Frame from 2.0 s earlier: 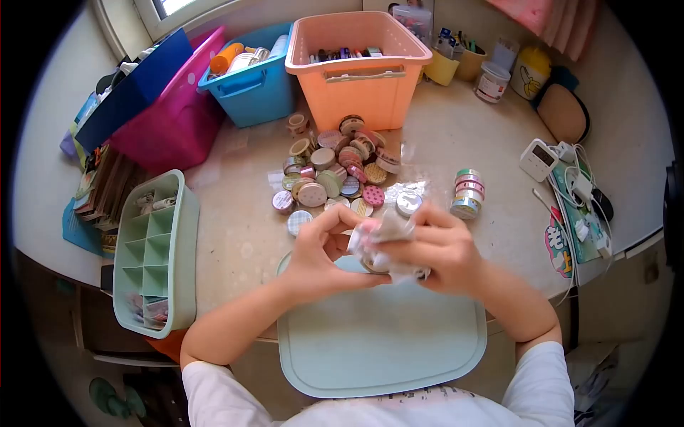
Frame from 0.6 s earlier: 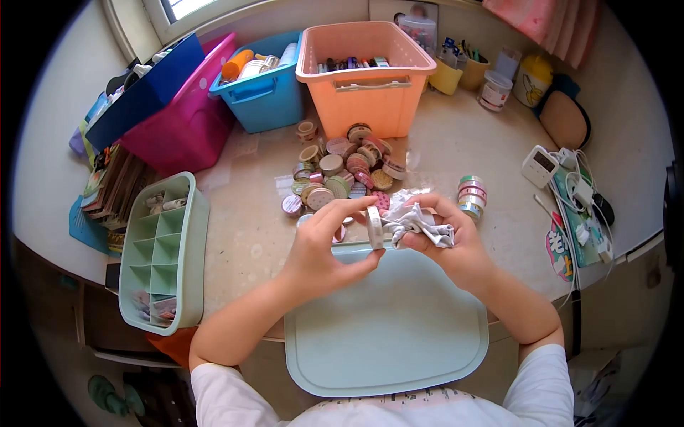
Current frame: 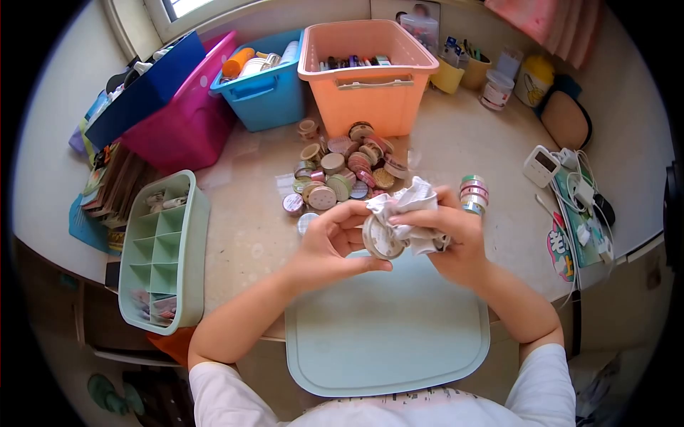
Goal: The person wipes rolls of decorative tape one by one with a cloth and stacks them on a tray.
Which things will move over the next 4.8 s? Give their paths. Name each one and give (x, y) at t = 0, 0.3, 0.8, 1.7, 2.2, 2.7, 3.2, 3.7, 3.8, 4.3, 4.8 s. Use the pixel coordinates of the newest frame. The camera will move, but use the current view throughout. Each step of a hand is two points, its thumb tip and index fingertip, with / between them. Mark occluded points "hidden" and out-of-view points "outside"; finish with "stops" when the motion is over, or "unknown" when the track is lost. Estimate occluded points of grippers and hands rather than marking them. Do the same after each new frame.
white wiping cloth: (408, 211) (414, 207) (395, 238) (426, 216) (425, 224) (426, 229) (429, 228) (431, 215) (431, 218) (428, 221) (434, 211)
white patterned tape roll: (382, 237) (377, 234) (377, 246) (383, 226) (382, 240) (388, 236) (382, 231) (389, 221) (388, 222) (387, 228) (392, 219)
left hand: (383, 267)/(384, 207) (379, 267)/(382, 205) (385, 267)/(392, 213) (366, 231)/(377, 214) (383, 258)/(382, 223) (373, 246)/(377, 231) (369, 240)/(365, 224) (371, 238)/(365, 221) (367, 235)/(363, 221) (364, 232)/(371, 213) (371, 238)/(369, 215)
right hand: (408, 246)/(393, 225) (416, 237)/(397, 219) (424, 263)/(398, 258) (406, 244)/(409, 213) (400, 253)/(402, 229) (402, 252)/(407, 234) (400, 250)/(410, 230) (409, 232)/(419, 215) (407, 234)/(417, 217) (402, 242)/(414, 223) (412, 229)/(423, 213)

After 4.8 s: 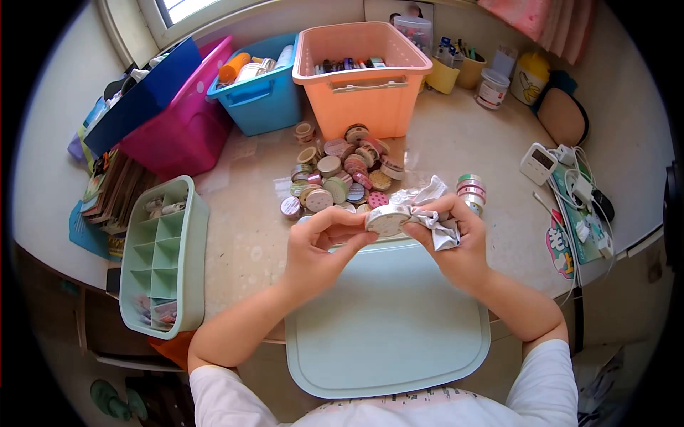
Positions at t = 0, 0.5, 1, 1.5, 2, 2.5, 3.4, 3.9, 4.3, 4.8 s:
white wiping cloth: (430, 211) (430, 211) (424, 232) (425, 234) (459, 184) (522, 173) (491, 198) (512, 153) (411, 279) (433, 205)
white patterned tape roll: (388, 220) (389, 221) (378, 238) (382, 239) (305, 276) (319, 279) (319, 279) (319, 279) hidden hidden
pale green tape roll with white label: (470, 179) (470, 179) (470, 179) (470, 179) (470, 179) (470, 179) (473, 177) (495, 147) (382, 261) (383, 250)
left hand: (368, 240)/(365, 217) (374, 244)/(370, 201) (376, 243)/(382, 216) (372, 251)/(381, 222) (297, 299)/(313, 260) (318, 290)/(332, 242) (352, 263)/(357, 242) (361, 259)/(368, 232) (382, 264)/(383, 226) (385, 272)/(382, 224)
right hand: (408, 229)/(419, 213) (408, 229)/(417, 213) (395, 243)/(405, 228) (396, 245)/(409, 232) (454, 191)/(452, 183) (497, 162)/(499, 168) (477, 174)/(476, 179) (498, 147)/(501, 147) (396, 232)/(378, 243) (425, 213)/(422, 199)

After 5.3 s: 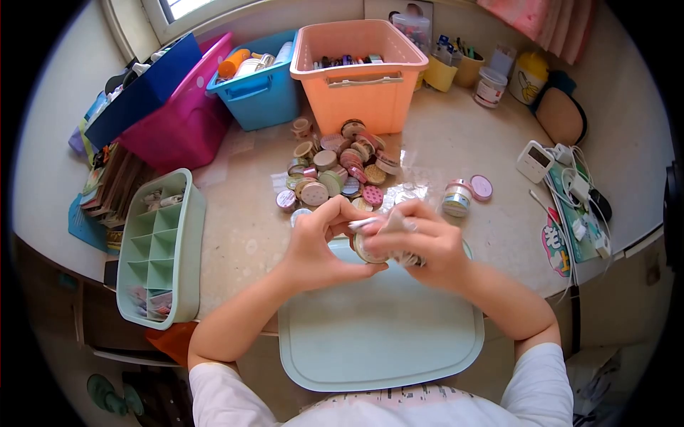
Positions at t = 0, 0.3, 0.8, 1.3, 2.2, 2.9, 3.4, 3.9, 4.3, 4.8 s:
white wiping cloth: (393, 228) (410, 221) (385, 255) (384, 266) (403, 231) (392, 226) (363, 263) (386, 233) (378, 242) (352, 262)
pale green tape roll with white label: (369, 247) (376, 247) (357, 264) (373, 249) (369, 222) (367, 247) (371, 239) (366, 251) (361, 238) (375, 242)
left hand: (380, 266)/(369, 219) (382, 272)/(366, 226) (381, 282)/(374, 240) (381, 285)/(369, 237) (365, 246)/(369, 197) (380, 271)/(368, 220) (374, 261)/(367, 221) (376, 280)/(366, 222) (376, 279)/(364, 220) (383, 279)/(379, 227)
right hand: (392, 251)/(377, 235) (398, 244)/(378, 231) (390, 262)/(364, 255) (397, 270)/(381, 271) (384, 235)/(375, 212) (390, 250)/(360, 234) (387, 272)/(349, 282) (406, 253)/(374, 213) (408, 240)/(377, 200) (385, 280)/(374, 272)

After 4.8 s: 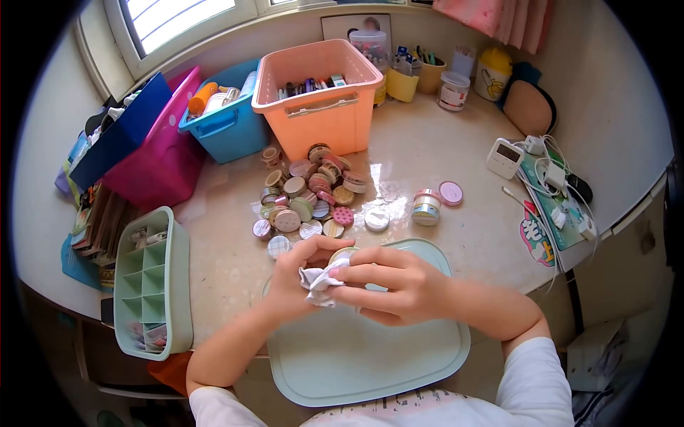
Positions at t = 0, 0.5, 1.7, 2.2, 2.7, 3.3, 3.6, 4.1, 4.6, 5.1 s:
white wiping cloth: (321, 283) (322, 284) (362, 238) (369, 227) (374, 227) (354, 252) (365, 233) (377, 211) (441, 150) (492, 171)
pale green tape roll with white label: (343, 262) (341, 260) (333, 243) (341, 243) (342, 243) (329, 260) (337, 250) (284, 283) stops
left hand: (356, 296)/(346, 247) (353, 288)/(346, 237) (333, 262)/(321, 237) (331, 259)/(326, 239) (330, 264)/(320, 250) (320, 257)/(306, 252) (341, 269)/(327, 232) (285, 301)/(287, 258) (280, 313)/(292, 269) (283, 315)/(292, 272)
right hand: (356, 296)/(340, 291) (363, 292)/(341, 290) (367, 258)/(362, 230) (371, 244)/(369, 220) (373, 249)/(373, 224) (362, 270)/(355, 246) (366, 254)/(360, 229) (378, 221)/(376, 205) (438, 158)/(436, 145) (478, 179)/(485, 173)

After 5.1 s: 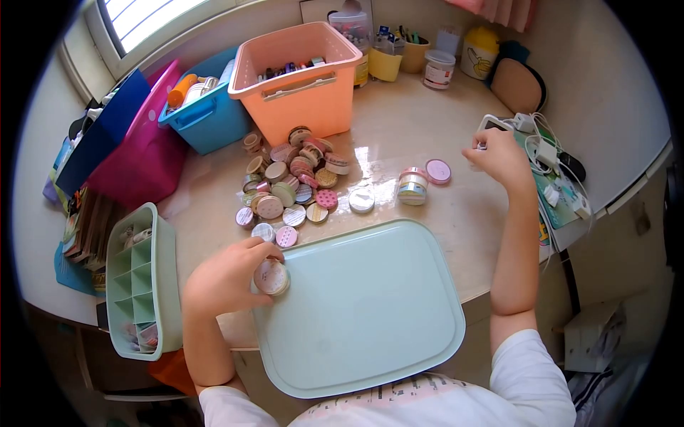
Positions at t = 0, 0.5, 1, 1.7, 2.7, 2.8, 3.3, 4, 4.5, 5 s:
white wiping cloth: (481, 147) (463, 142) (376, 266) (320, 264) (319, 262) (338, 228) (349, 208) (318, 225) (349, 223) (348, 231)
pink tape roll: (437, 171) (444, 142) (326, 278) (306, 241) (320, 246) (312, 244) (307, 237) (310, 257) (307, 232) (314, 232)
left hand: (270, 305)/(276, 260) (304, 273)/(302, 219) (317, 317)/(325, 215) (327, 268)/(307, 225) (330, 289)/(308, 237) (319, 281)/(299, 227) (327, 264)/(293, 192) (331, 275)/(293, 197) (305, 238)/(307, 221) (305, 248)/(306, 223)
right hand: (467, 156)/(473, 150) (445, 160)/(447, 129) (349, 301)/(316, 252) (333, 272)/(324, 248) (348, 276)/(335, 275) (357, 246)/(355, 242) (357, 210)/(346, 195) (340, 259)/(320, 252) (352, 226)/(343, 199) (346, 237)/(344, 213)

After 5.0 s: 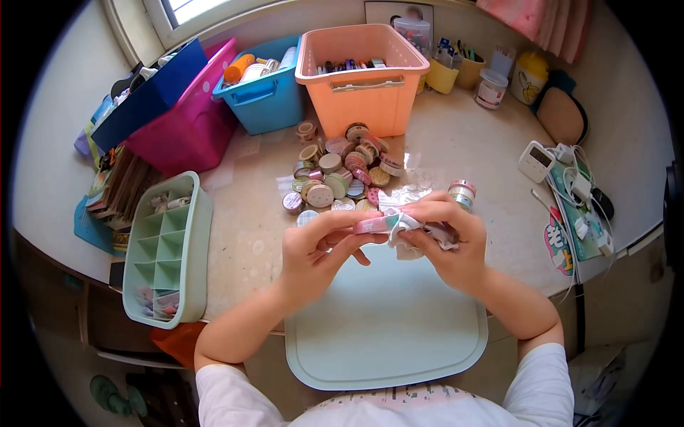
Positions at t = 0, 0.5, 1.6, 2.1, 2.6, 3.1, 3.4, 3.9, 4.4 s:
white wiping cloth: (406, 230) (422, 233) (393, 246) (409, 244) (409, 243) (405, 239) (401, 250) (465, 164) (495, 183)
pink tape roll: (376, 225) (391, 225) (375, 238) (378, 229) (382, 229) (379, 229) (366, 245) (309, 263) (310, 260)
left hand: (362, 239)/(369, 215) (373, 247)/(366, 216) (373, 249)/(366, 224) (364, 239)/(358, 224) (367, 244)/(355, 227) (371, 243)/(370, 222) (377, 264)/(380, 225) (310, 290)/(319, 251) (312, 289)/(325, 247)
right hand: (403, 235)/(406, 211) (414, 233)/(422, 215) (391, 251)/(392, 234) (404, 245)/(412, 233) (404, 246)/(414, 230) (404, 239)/(409, 225) (397, 241)/(400, 232) (469, 159)/(472, 153) (481, 182)/(478, 176)

